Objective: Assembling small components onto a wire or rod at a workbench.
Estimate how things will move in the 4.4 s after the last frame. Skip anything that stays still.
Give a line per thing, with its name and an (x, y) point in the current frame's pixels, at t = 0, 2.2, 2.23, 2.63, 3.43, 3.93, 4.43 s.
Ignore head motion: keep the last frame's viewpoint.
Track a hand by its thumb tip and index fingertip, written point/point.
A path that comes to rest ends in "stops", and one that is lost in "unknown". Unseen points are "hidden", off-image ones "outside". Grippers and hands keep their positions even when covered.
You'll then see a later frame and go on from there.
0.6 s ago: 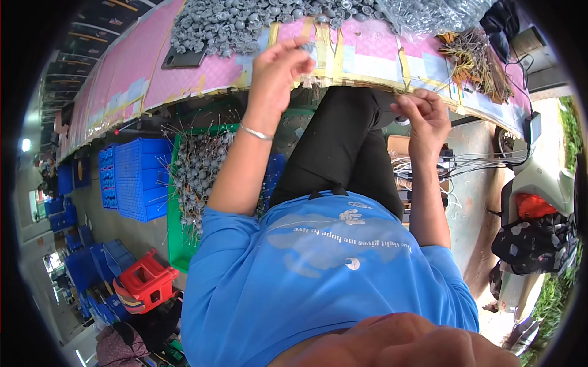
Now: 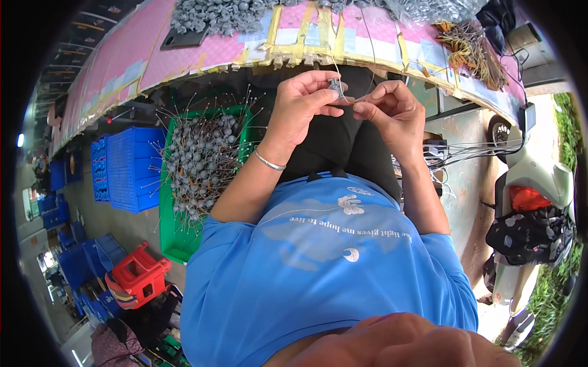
gray plastic half-shell: (336, 88) (351, 113) (351, 114) (351, 118) (334, 98) (337, 104) (356, 98)
thin wire with orange center: (354, 102) (369, 121) (368, 121) (367, 131) (342, 109) (350, 109) (358, 109)
gray domed plastic cap: hidden hidden hidden (379, 13) (342, 95) (344, 102) (360, 97)
left hand: (334, 92)/(338, 75) (351, 126)/(353, 101) (351, 127)/(353, 103) (351, 133)/(354, 109) (342, 113)/(333, 87) (338, 111)/(341, 90) (359, 118)/(357, 76)
right hand: (361, 103)/(373, 98) (379, 3)/outside (380, 3)/outside (371, 8)/(376, 8) (352, 103)/(346, 89) (351, 109)/(347, 98) (367, 90)/(352, 85)

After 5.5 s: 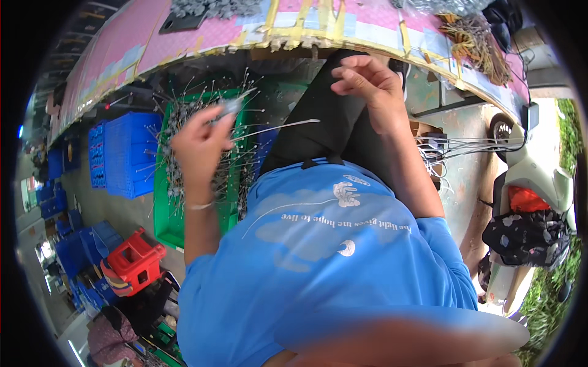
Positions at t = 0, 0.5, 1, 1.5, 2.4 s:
gray plastic half-shell: hidden hidden (319, 2) (338, 70) (356, 110)
thin wire with orange center: hidden (420, 60) (445, 69) (351, 85) (354, 101)
left hand: (230, 119)/(223, 108) (284, 33)/(282, 18) (317, 8)/outside (336, 76)/(340, 57) (350, 101)/(362, 96)
right hand: (350, 71)/(346, 64) (403, 68)/(404, 63) (441, 77)/(438, 74) (357, 79)/(354, 80) (366, 84)/(354, 80)

